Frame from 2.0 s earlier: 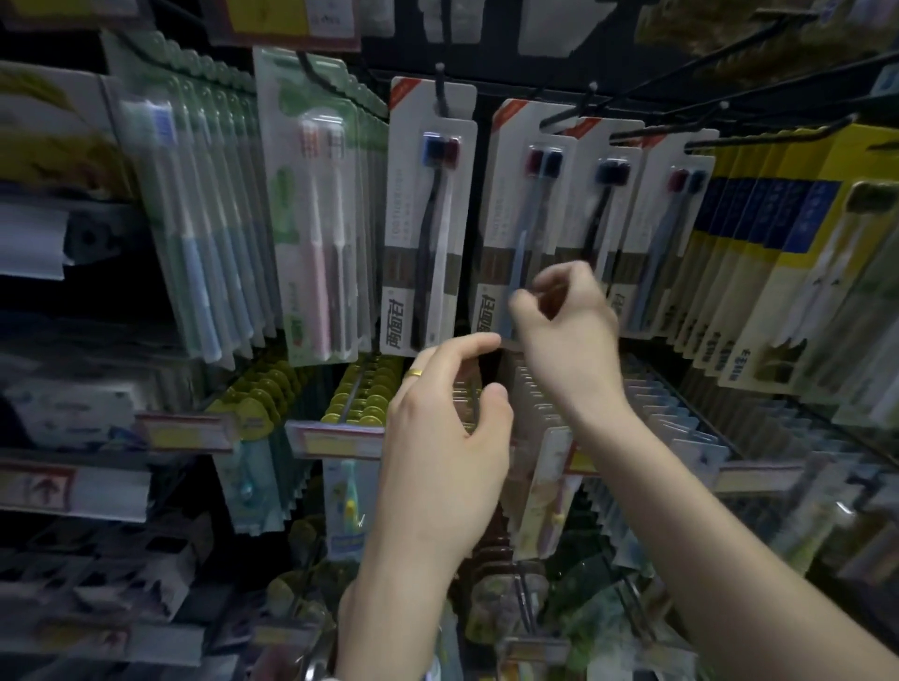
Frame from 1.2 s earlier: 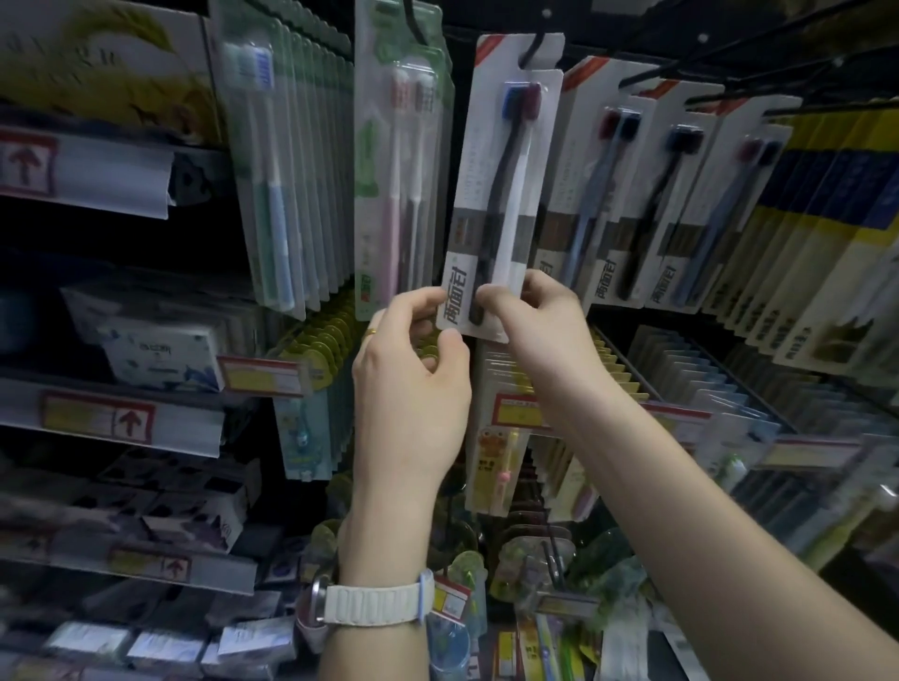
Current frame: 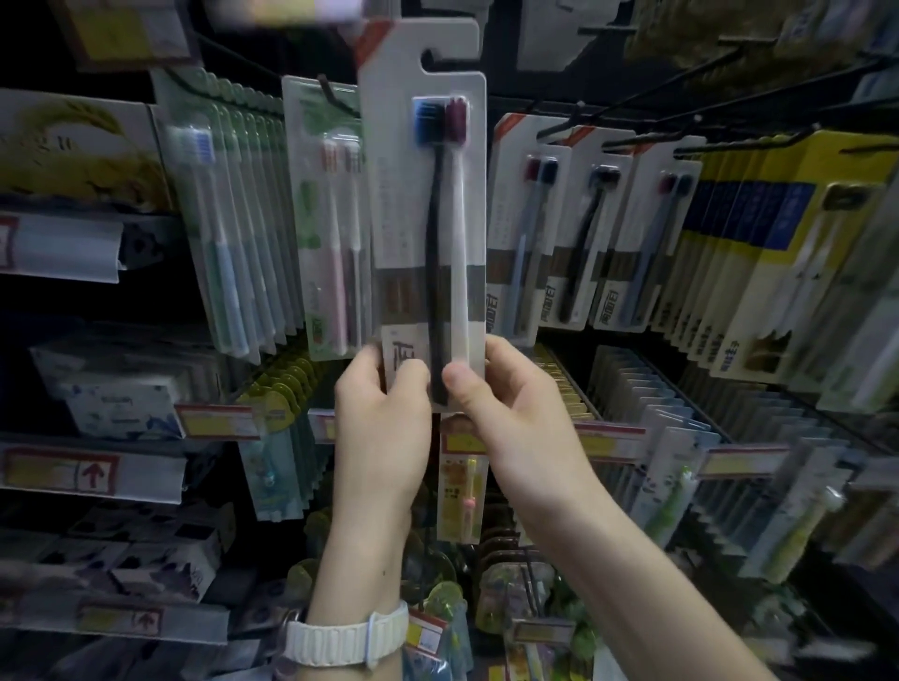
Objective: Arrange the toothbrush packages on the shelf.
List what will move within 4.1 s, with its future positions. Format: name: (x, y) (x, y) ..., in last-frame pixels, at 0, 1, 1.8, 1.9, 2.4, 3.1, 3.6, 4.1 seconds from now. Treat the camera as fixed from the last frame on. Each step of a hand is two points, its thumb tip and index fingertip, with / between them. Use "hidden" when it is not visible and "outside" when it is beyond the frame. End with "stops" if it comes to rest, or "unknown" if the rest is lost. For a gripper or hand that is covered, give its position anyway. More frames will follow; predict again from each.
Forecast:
black and white toothbrush twin pack: (428, 218) (702, 264) (688, 281) (679, 275) (635, 257) (588, 230) (597, 230) (597, 230)
left hand: (416, 365)/(440, 351) (638, 374)/(677, 359) (646, 376)/(681, 346) (638, 378)/(668, 340) (609, 364)/(595, 304) (517, 353)/(513, 313) (506, 353)/(505, 318) (489, 356)/(487, 324)
right hand: (452, 368)/(433, 353) (681, 385)/(658, 367) (689, 373)/(672, 347) (685, 367)/(708, 321) (619, 323)/(658, 299) (564, 290)/(603, 274) (557, 275)/(569, 269) (504, 302)/(537, 298)

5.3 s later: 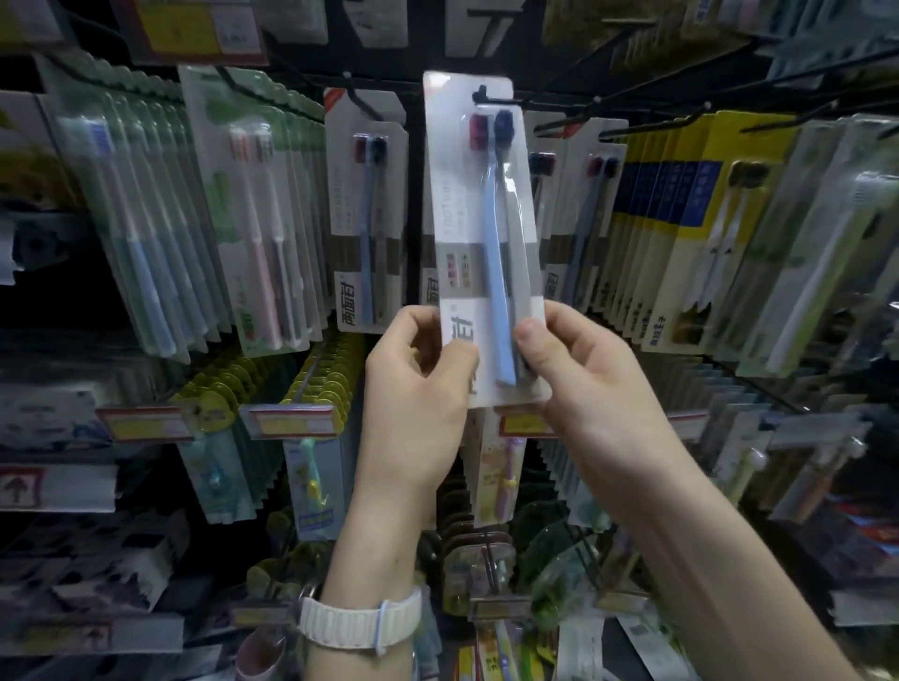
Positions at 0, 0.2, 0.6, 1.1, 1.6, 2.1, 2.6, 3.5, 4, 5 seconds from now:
blue and grey toothbrush twin pack: (486, 241) (522, 259) (641, 256) (678, 267) (621, 246) (587, 227) (578, 215) (590, 220) stops
black and white toothbrush twin pack: hidden (442, 219) (442, 219) (442, 219) (442, 219) (442, 219) (442, 219) (451, 216) (451, 218) (471, 249)
left hand: (467, 344)/(478, 323) (497, 374)/(524, 338) (614, 343)/(638, 326) (663, 331)/(680, 314) (595, 280)/(594, 275) (568, 257)/(560, 253) (572, 276)/(561, 247) (479, 268)/(447, 246) (459, 267)/(415, 243) (447, 324)/(465, 298)
right hand: (521, 324)/(493, 312) (551, 375)/(523, 354) (663, 359)/(635, 337) (720, 331)/(688, 322) (650, 301)/(690, 244) (589, 277)/(634, 224) (578, 266)/(616, 222) (491, 279)/(500, 250) (467, 279)/(484, 261) (517, 341)/(493, 329)

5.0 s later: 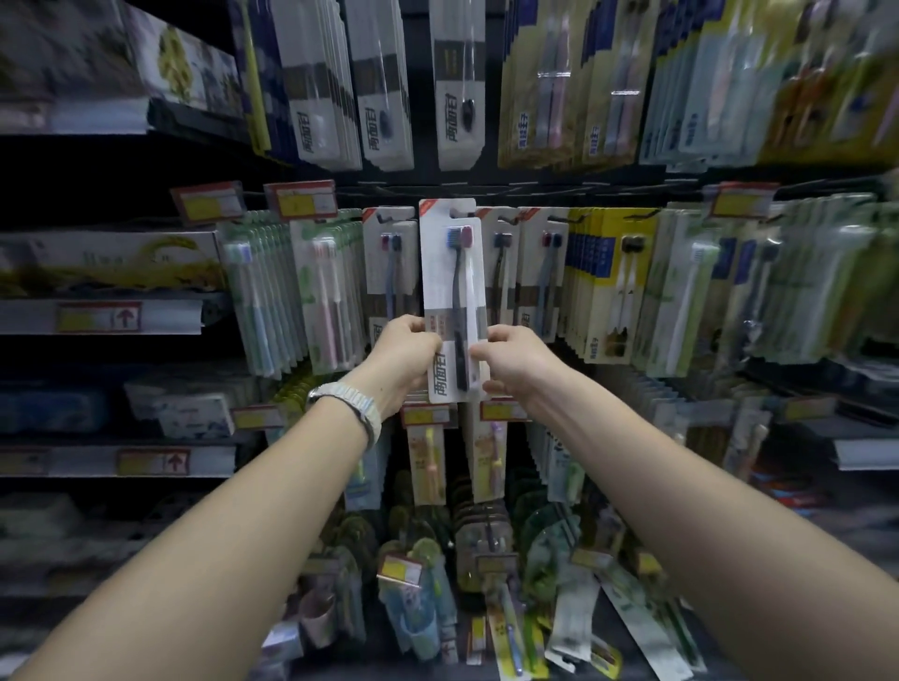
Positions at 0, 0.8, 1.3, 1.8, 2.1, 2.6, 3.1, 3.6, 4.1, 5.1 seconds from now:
black and white toothbrush twin pack: (455, 300) (521, 304) (516, 301) (520, 301) (517, 301) (505, 288) (498, 271) stops
left hand: (436, 346)/(447, 331) (504, 319)/(511, 318) (500, 317)/(507, 320) (502, 315)/(510, 319) (502, 316)/(507, 325) (493, 302)/(497, 304) (494, 298)/(484, 271) (491, 302)/(476, 274) (444, 311)/(440, 300) (375, 319)/(366, 306)
right hand: (475, 354)/(463, 348) (540, 332)/(531, 345) (534, 328)/(525, 339) (540, 321)/(533, 344) (535, 321)/(548, 293) (505, 317)/(526, 289) (504, 312)/(519, 285) (502, 311)/(521, 288) (452, 319)/(461, 314) (408, 316)/(417, 310)

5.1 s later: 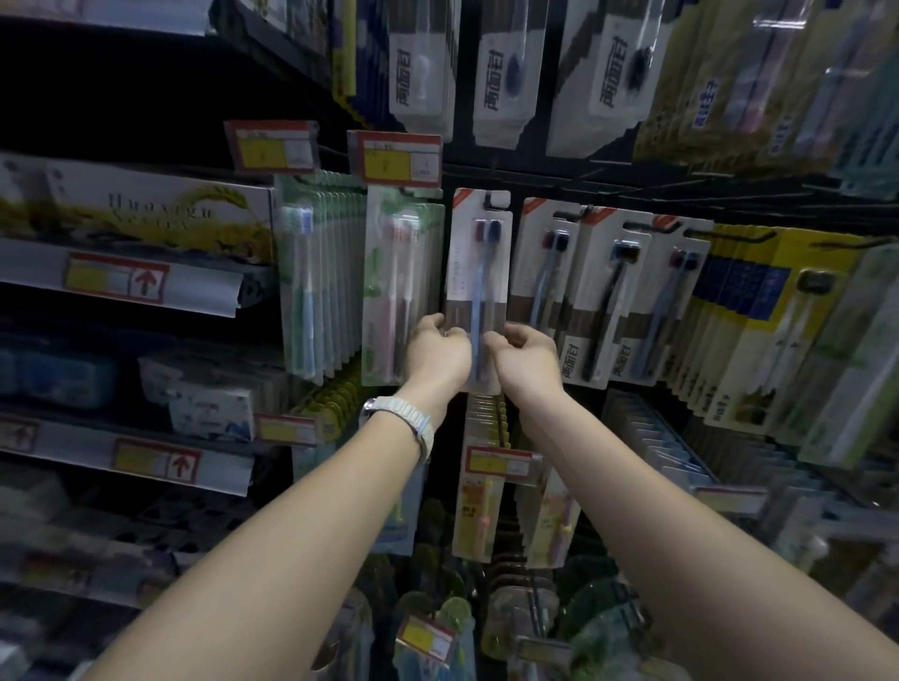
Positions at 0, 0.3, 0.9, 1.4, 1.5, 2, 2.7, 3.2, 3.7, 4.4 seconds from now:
blue and grey toothbrush twin pack: (476, 291) (477, 295) (492, 313) (707, 359) (748, 361) (768, 365) (739, 350) (690, 324) (660, 303) (664, 304)
left hand: (451, 328)/(439, 309) (451, 337)/(461, 316) (453, 348)/(465, 342) (673, 398)/(693, 393) (712, 404)/(726, 396) (751, 390)/(760, 391) (730, 371)/(738, 372) (672, 353)/(674, 337) (662, 348)/(635, 320) (616, 340)/(620, 327)
right hand: (493, 331)/(501, 324) (498, 338)/(486, 334) (519, 385)/(508, 390) (746, 414)/(776, 359) (773, 411)/(820, 363) (790, 400)/(826, 362) (769, 376)/(794, 343) (689, 364)/(731, 328) (654, 356)/(696, 321) (633, 382)/(666, 346)

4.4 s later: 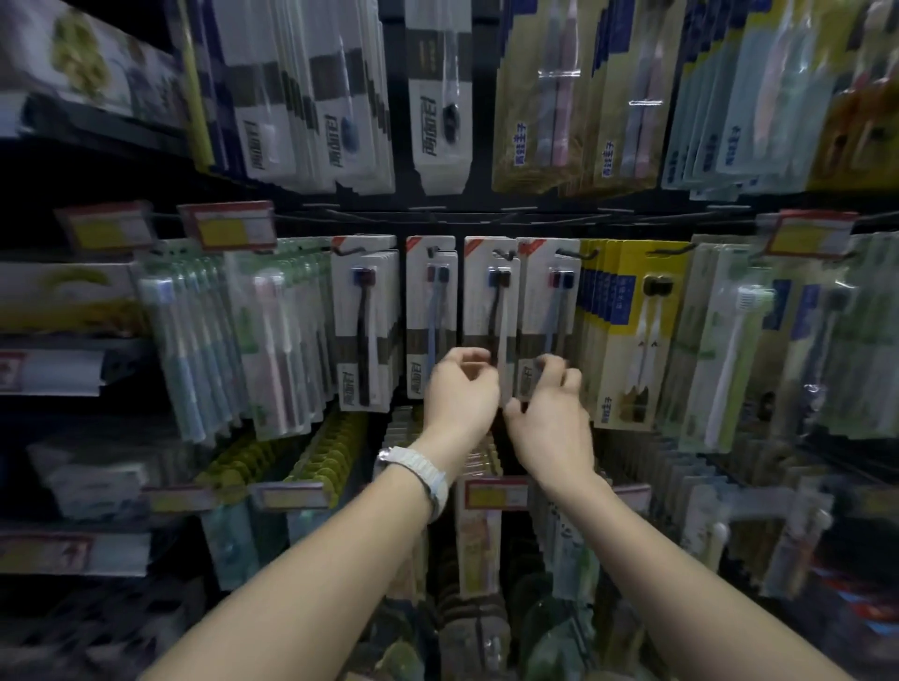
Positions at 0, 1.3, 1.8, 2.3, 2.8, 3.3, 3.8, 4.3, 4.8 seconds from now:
black and white toothbrush twin pack: (364, 324) (360, 314) (362, 331) (342, 354) (396, 371) (508, 380) (517, 364) (506, 355) (494, 331)
left hand: (486, 363)/(491, 350) (374, 354)/(330, 346) (358, 369)/(345, 352) (332, 410)/(331, 385) (371, 413)/(371, 383) (476, 421)/(486, 395) (490, 399)/(501, 375) (487, 398)/(506, 374) (474, 370)/(476, 347)
right hand: (515, 400)/(541, 361) (367, 373)/(396, 351) (382, 371)/(390, 360) (367, 410)/(371, 399) (416, 451)/(419, 427) (525, 450)/(521, 435) (540, 416)/(534, 406) (517, 403)/(540, 362) (494, 396)/(523, 352)

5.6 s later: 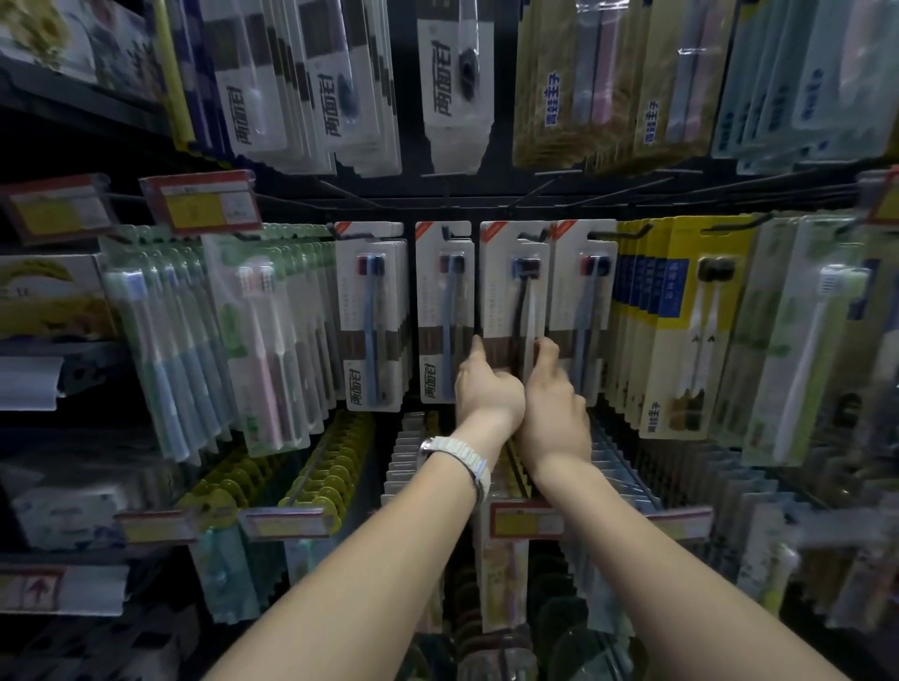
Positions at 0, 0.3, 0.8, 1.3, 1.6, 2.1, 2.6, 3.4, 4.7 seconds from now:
blue and grey toothbrush twin pack: (445, 312) (445, 312) (445, 312) (442, 310) (449, 316) (438, 320) (445, 344) (423, 365) (680, 367)
left hand: (493, 371)/(473, 331) (492, 402)/(455, 357) (448, 421)/(441, 393) (460, 387)/(407, 365) (458, 382)/(443, 372) (418, 378)/(417, 370) (433, 418)/(447, 407) (448, 454)/(453, 409) (669, 433)/(700, 397)
right hand: (516, 385)/(540, 342) (525, 431)/(532, 399) (488, 477)/(492, 468) (487, 491)/(487, 461) (488, 493)/(485, 462) (489, 494)/(490, 474) (513, 455)/(488, 440) (482, 439)/(474, 419) (706, 427)/(711, 376)

